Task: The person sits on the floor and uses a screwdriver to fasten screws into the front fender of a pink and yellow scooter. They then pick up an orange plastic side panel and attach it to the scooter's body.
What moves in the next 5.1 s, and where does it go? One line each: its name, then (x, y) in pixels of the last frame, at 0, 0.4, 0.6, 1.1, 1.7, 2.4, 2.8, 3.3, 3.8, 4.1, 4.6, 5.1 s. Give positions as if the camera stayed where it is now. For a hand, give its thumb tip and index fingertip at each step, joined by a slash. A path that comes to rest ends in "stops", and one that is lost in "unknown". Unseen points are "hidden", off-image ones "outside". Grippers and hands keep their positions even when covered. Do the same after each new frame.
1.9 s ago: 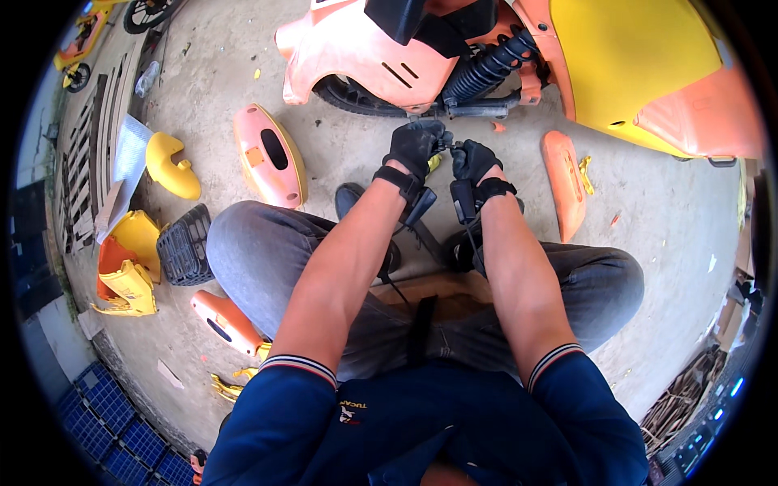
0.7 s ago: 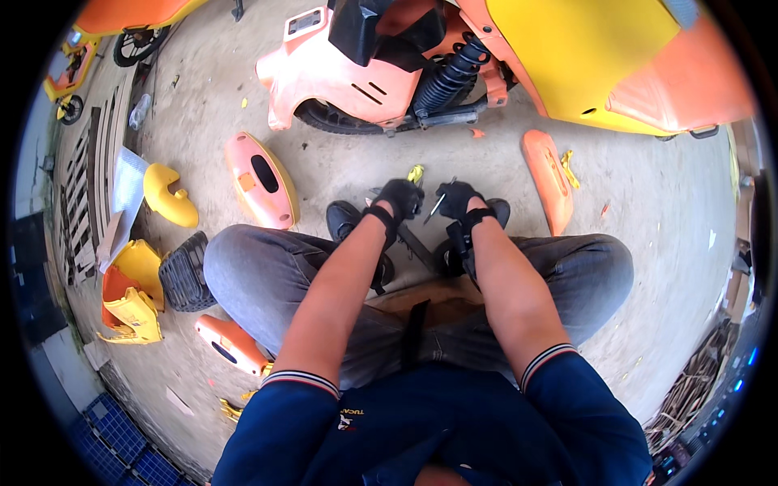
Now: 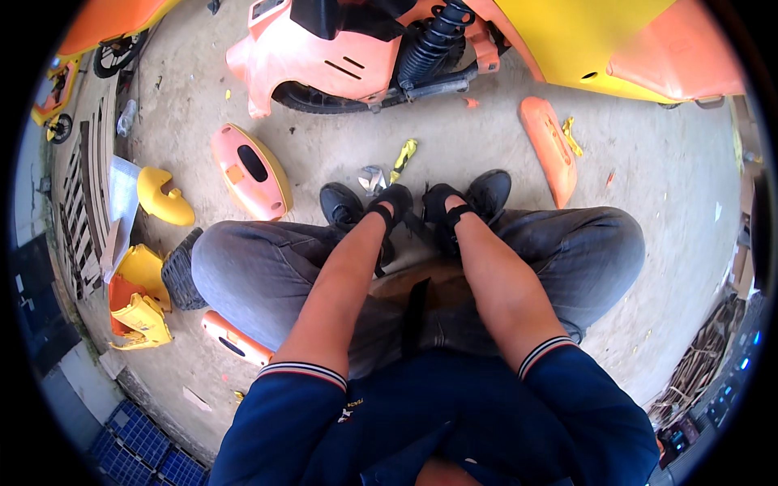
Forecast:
long orange plastic side panel: (550, 148) (550, 148) (550, 148) (550, 148) (549, 147) (547, 151) (602, 160) (613, 242) (463, 142) (389, 106) (395, 115) (421, 107)
left hand: (403, 210)/(400, 208) (406, 183)/(406, 186) (418, 181)/(417, 183) (423, 183)/(424, 189) (417, 202)/(419, 198) (432, 185)/(433, 185) (451, 166)/(438, 146) (476, 174)/(474, 107) (327, 100)/(349, 106) (291, 97)/(311, 94) (320, 110)/(332, 102) (352, 116)/(355, 113)
right hand: (432, 214)/(430, 206) (495, 141)/(497, 147) (577, 109)/(579, 117) (610, 169)/(609, 173) (547, 176)/(566, 165) (551, 179)/(555, 170) (628, 177)/(624, 158) (689, 226)/(683, 174) (577, 95)/(564, 58) (430, 145)/(435, 145) (438, 112)/(429, 112) (437, 116)/(441, 109)

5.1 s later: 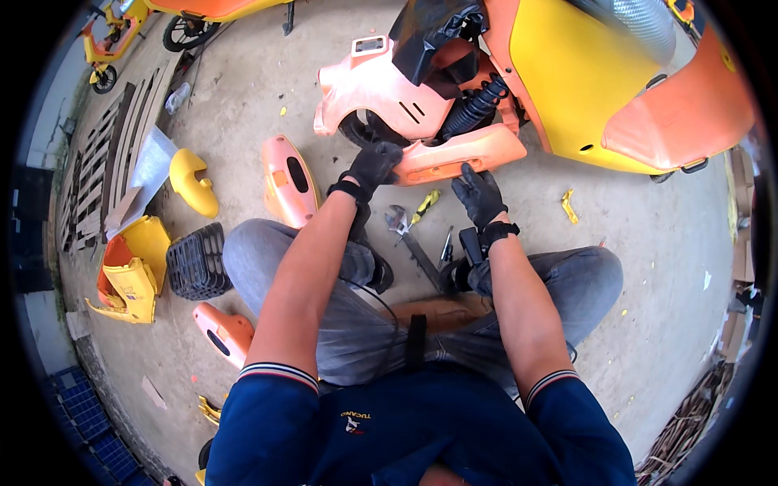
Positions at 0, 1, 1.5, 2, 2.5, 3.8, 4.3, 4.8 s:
long orange plastic side panel: (457, 156) (454, 161) (465, 158) (468, 154) stops
left hand: (400, 154)/(402, 152) (393, 146)/(390, 139) (410, 146)/(401, 144) (412, 146)/(404, 148) (412, 149)/(404, 153) (416, 147)/(407, 142) stops
right hand: (465, 169)/(468, 164) (459, 181)/(460, 172) (474, 176)/(476, 168) (478, 171)/(480, 165) (480, 153)/(482, 150) stops

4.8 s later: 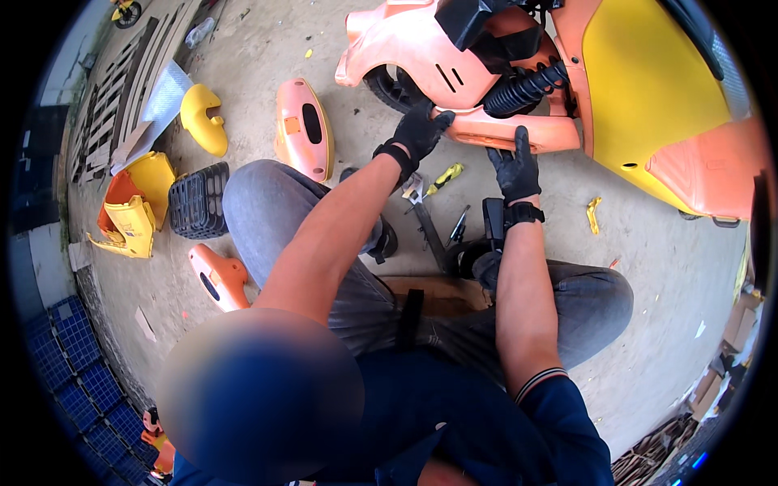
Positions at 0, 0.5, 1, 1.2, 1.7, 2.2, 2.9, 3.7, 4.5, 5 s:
long orange plastic side panel: (508, 131) (509, 134) (506, 129) (506, 129) (507, 125) (483, 118) (486, 117) (496, 123) (508, 124) (507, 120)
left hand: (450, 115)/(443, 108) (447, 115)/(434, 116) (449, 113)/(438, 106) (447, 112)/(438, 111) (442, 112)/(429, 112) (436, 107)/(428, 109) stops
right hand: (519, 133)/(520, 128) (516, 136)/(518, 130) (515, 132)/(513, 126) (513, 130)/(512, 124) (510, 126)/(505, 118) (502, 131)/(499, 124) (502, 132)/(495, 131) (498, 165)/(493, 164) (629, 163)/(617, 141) (639, 316)/(635, 301)

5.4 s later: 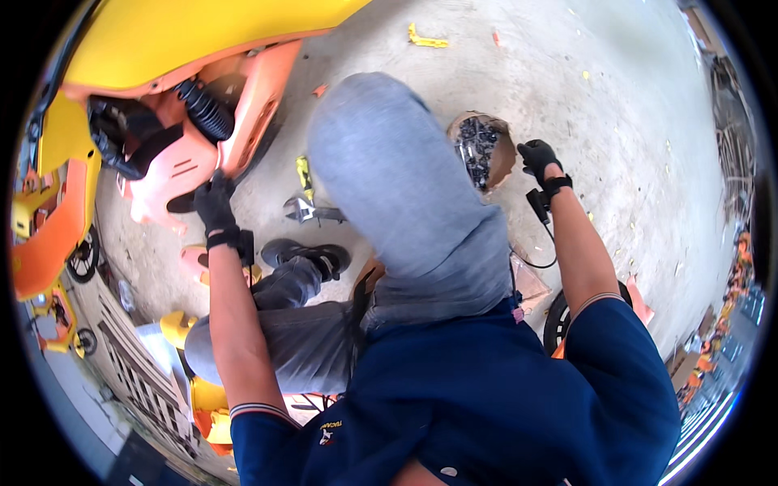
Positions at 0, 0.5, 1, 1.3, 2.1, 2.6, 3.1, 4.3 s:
right hand: (517, 145)/(520, 150) (501, 164)/(506, 170) (506, 145)/(507, 147) (481, 144)/(488, 135) (478, 144)/(482, 133) (468, 139)/(463, 137) (464, 124)/(459, 127) (469, 153)/(474, 134)

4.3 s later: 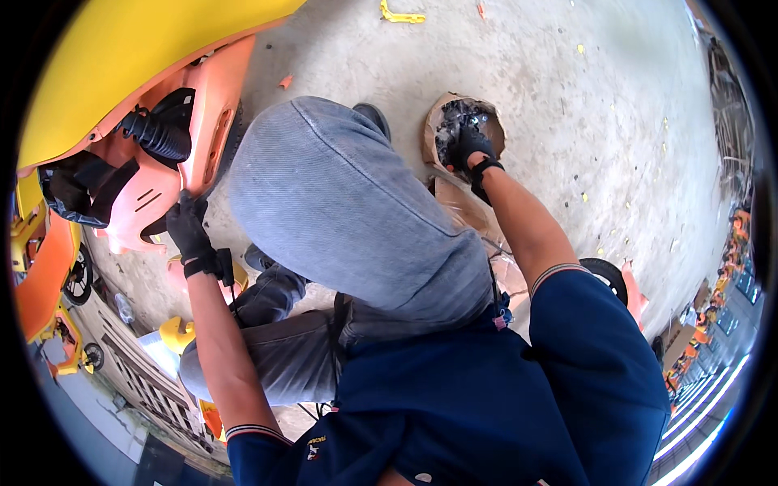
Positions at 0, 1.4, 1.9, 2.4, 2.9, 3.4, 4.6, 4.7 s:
right hand: (453, 137)/(459, 116) (474, 161)/(473, 151) (468, 150)/(467, 142) (454, 138)/(456, 132) (464, 158)/(468, 157) (459, 171)/(461, 168) (456, 148)/(449, 136) (459, 131)/(447, 126)

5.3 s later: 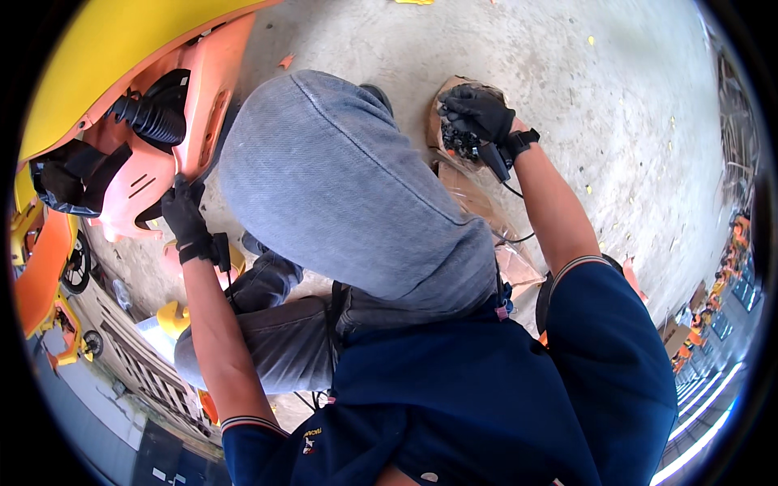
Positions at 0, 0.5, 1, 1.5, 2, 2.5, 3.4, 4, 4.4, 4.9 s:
right hand: (451, 107)/(443, 103) (454, 134)/(456, 129) (465, 115)/(456, 123) (453, 140)/(451, 141) (478, 119)/(477, 117) (449, 141)/(444, 135) (448, 123)/(448, 106) (460, 115)/(456, 113) (464, 109)/(455, 100) (449, 105)/(441, 100)

